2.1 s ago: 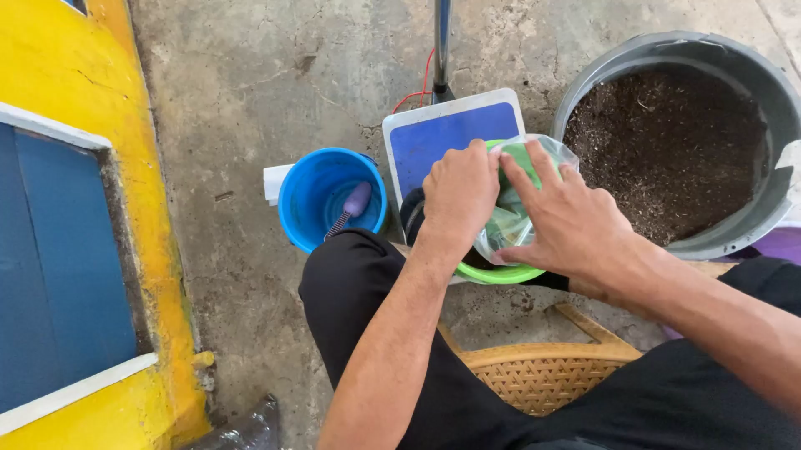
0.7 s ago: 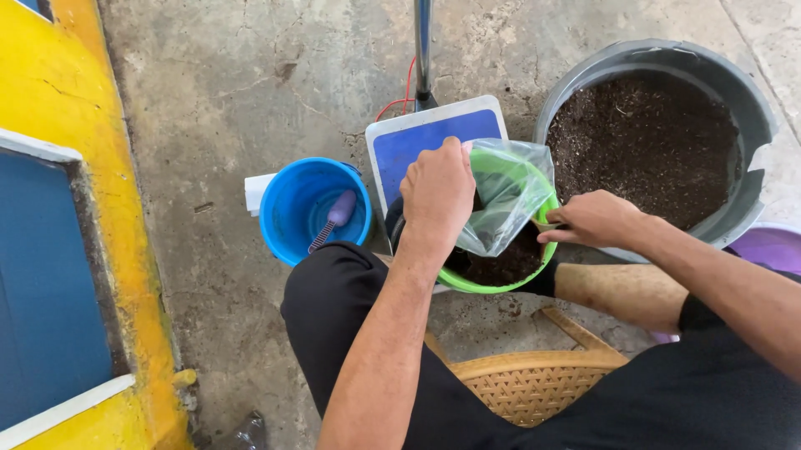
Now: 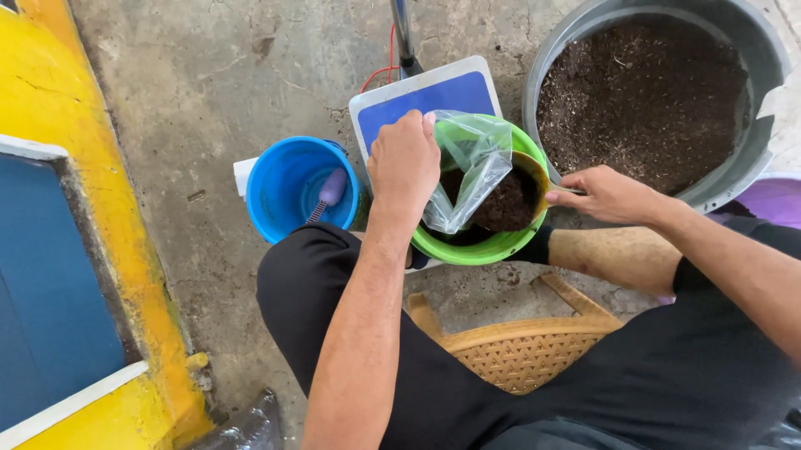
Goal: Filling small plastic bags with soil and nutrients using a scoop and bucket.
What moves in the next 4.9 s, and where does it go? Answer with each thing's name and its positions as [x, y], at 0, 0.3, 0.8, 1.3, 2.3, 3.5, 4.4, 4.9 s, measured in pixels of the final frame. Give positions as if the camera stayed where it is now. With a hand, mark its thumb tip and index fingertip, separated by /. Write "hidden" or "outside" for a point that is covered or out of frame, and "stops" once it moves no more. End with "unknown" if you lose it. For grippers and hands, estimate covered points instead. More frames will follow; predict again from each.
clear plastic bag: [469, 169] [467, 165] [473, 165] [499, 171] [489, 191] [489, 188] [487, 184] [487, 178]
stained pale green dipper scoop: [511, 196] [521, 192] [581, 181] [608, 146] [556, 132] [547, 118] [546, 107] [548, 102]
left hand: [431, 118]/[421, 134] [428, 115]/[421, 132] [433, 113]/[427, 134] [471, 115]/[457, 125] [471, 109]/[462, 121] [465, 123]/[455, 124] [462, 132]/[454, 127] [461, 138]/[455, 132]
right hand: [549, 198]/[558, 202] [561, 218]/[570, 241] [608, 248]/[602, 254] [643, 246]/[641, 250] [578, 219]/[611, 194] [569, 220]/[590, 192] stops

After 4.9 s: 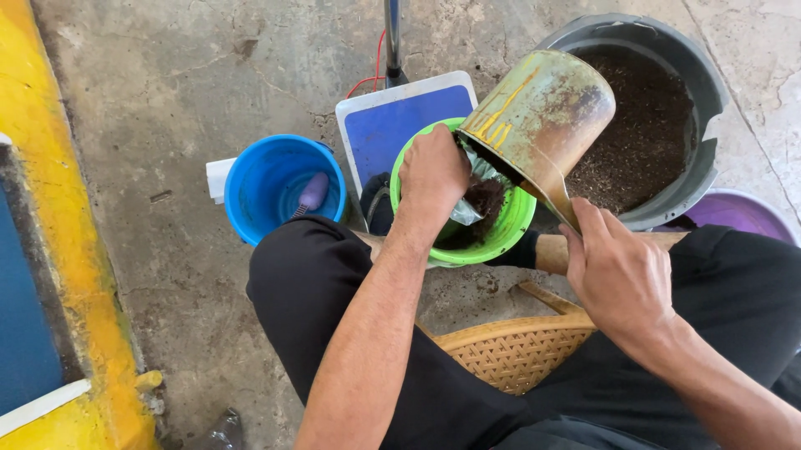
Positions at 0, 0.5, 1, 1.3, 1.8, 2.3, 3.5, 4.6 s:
clear plastic bag: [477, 194] [475, 195] [463, 208] [461, 208] [458, 208] [452, 211] [458, 191] [458, 191]
stained pale green dipper scoop: [538, 122] [535, 123] [539, 117] [526, 118] [524, 133] [542, 134] [523, 152] [517, 141]
left hand: [453, 156]/[446, 149] [451, 156]/[445, 148] [453, 158]/[447, 150] [452, 159]/[452, 145] [448, 159]/[440, 149] [453, 147]/[442, 149] [436, 145]/[430, 146] [434, 144]/[428, 146]
right hand: [563, 230]/[579, 202] [565, 231]/[576, 203] [567, 224]/[575, 198] [554, 227]/[563, 200] [557, 239]/[563, 209] [562, 235]/[571, 211] [493, 205]/[499, 211] [483, 204]/[487, 205]

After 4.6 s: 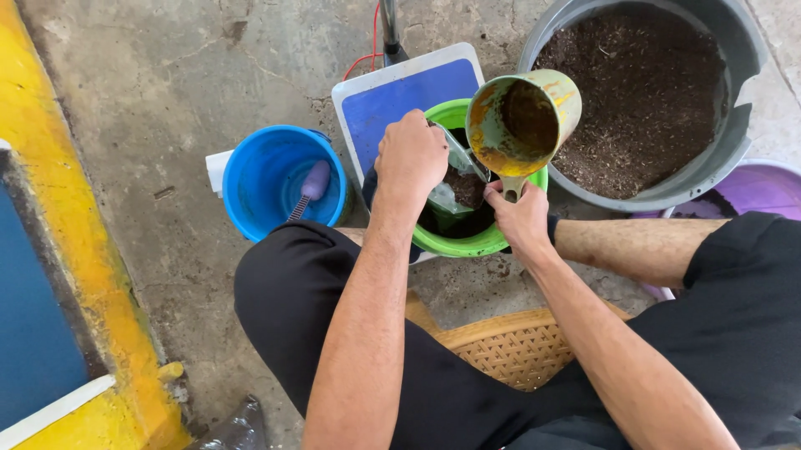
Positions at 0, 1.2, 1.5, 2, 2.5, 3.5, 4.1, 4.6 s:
clear plastic bag: [459, 179] [473, 158] [474, 165] [470, 167] [495, 163] [484, 169] [486, 169] [480, 159]
stained pale green dipper scoop: [522, 121] [589, 71] [593, 80] [598, 77] [590, 84] [575, 114] [575, 109] [624, 54]
left hand: [431, 131]/[425, 132] [419, 159]/[408, 136] [428, 139]/[419, 147] [426, 137]/[402, 133] [470, 176]/[468, 176] [462, 127]/[453, 115] [453, 123]/[448, 119] [432, 83]/[422, 89]
right hand: [487, 191]/[491, 191] [537, 154]/[546, 162] [537, 162]/[548, 175] [539, 161]/[545, 173] [532, 162]/[539, 173] [528, 187]/[528, 180] [532, 182]/[543, 181] [546, 167]/[557, 167]

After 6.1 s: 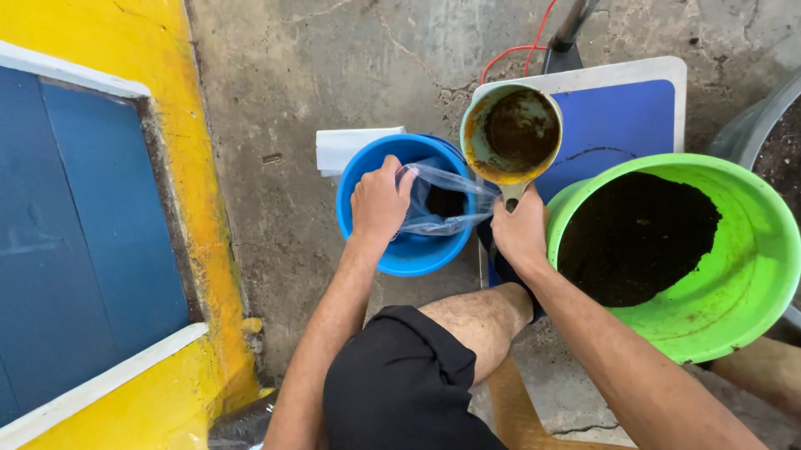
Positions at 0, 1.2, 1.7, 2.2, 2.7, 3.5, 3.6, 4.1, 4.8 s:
clear plastic bag: [441, 200] [430, 208] [420, 212] [413, 206] [420, 207] [406, 212] [416, 218] [430, 210] [443, 190]
stained pale green dipper scoop: [511, 134] [511, 123] [497, 137] [462, 117] [441, 107] [414, 112] [427, 117] [452, 113] [491, 89]
small purple trowel: hidden [406, 186] [409, 238] [414, 310] stops
left hand: [410, 168]/[399, 173] [392, 228]/[389, 223] unknown
right hand: [498, 189]/[507, 173] [485, 192]/[493, 183] [486, 197]/[494, 183] [459, 193]/[488, 178] [469, 182]/[487, 165] [436, 185]/[467, 164] [445, 193]/[473, 169] [471, 184]/[492, 165] [494, 152]/[519, 127]

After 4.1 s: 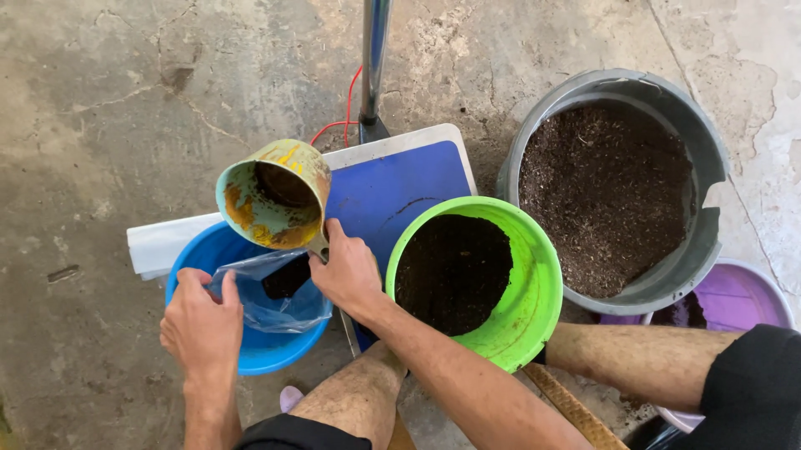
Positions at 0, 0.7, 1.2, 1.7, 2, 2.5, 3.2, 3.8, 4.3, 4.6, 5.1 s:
clear plastic bag: [275, 290] [285, 267] [280, 264] [295, 304] [295, 304] [295, 304] [295, 304] [294, 258] [288, 258] [288, 257] [295, 262]
stained pale green dipper scoop: [273, 196] [304, 170] [279, 158] [517, 199] [525, 266] [466, 245] [462, 287] [510, 284] [365, 254] [307, 231] [277, 241]
left hand: [225, 275]/[205, 283] [244, 277]/[228, 284] [257, 284]/[226, 296] outside [468, 352]/[421, 338] [441, 338]/[435, 336] [437, 326]/[403, 320] [260, 315]/[255, 272] [267, 302]/[277, 291] [265, 305]/[275, 300] [266, 302]/[279, 294]
right hand: [309, 255]/[324, 233] [323, 222]/[338, 197] [300, 216]/[325, 191] [527, 289]/[542, 249] [589, 313]/[582, 287] [505, 284]/[497, 260] [508, 317]/[500, 302] [553, 334]/[550, 324] [426, 317]/[426, 303] [365, 288]/[371, 258] [345, 300]/[347, 274]

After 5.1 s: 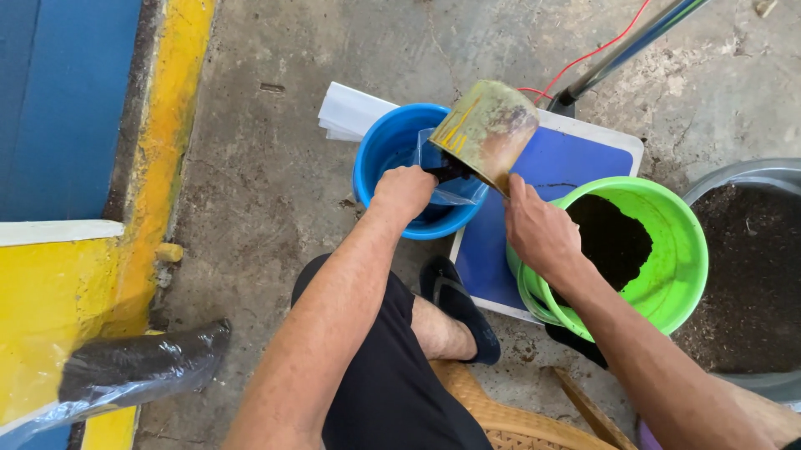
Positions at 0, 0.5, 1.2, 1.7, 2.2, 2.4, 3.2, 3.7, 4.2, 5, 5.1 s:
clear plastic bag: [448, 175] [446, 193] [442, 202] [448, 172] [443, 161] [455, 144] [441, 184] [448, 183] [448, 181] [453, 160] [453, 161]
stained pale green dipper scoop: [486, 131] [475, 142] [477, 146] [525, 127] [629, 177] [716, 248] [666, 334] [652, 334] [657, 329] [666, 330] [665, 330]
left hand: [420, 187]/[428, 189] [421, 182]/[422, 185] [419, 173]/[418, 177] [420, 188]/[422, 192] [462, 200]/[457, 196] [470, 197]/[470, 194] [451, 142]/[451, 143] [470, 144]/[479, 138] [485, 148]/[471, 134] [484, 184]/[483, 183] [503, 190]/[489, 184]
right hand: [506, 204]/[516, 187] [509, 218]/[508, 184] [510, 227]/[510, 191] [522, 216]/[534, 190] [598, 263]/[604, 249] [673, 336]/[675, 310] [632, 418]/[637, 390] [621, 414]/[627, 388] [625, 407]/[630, 384] stops

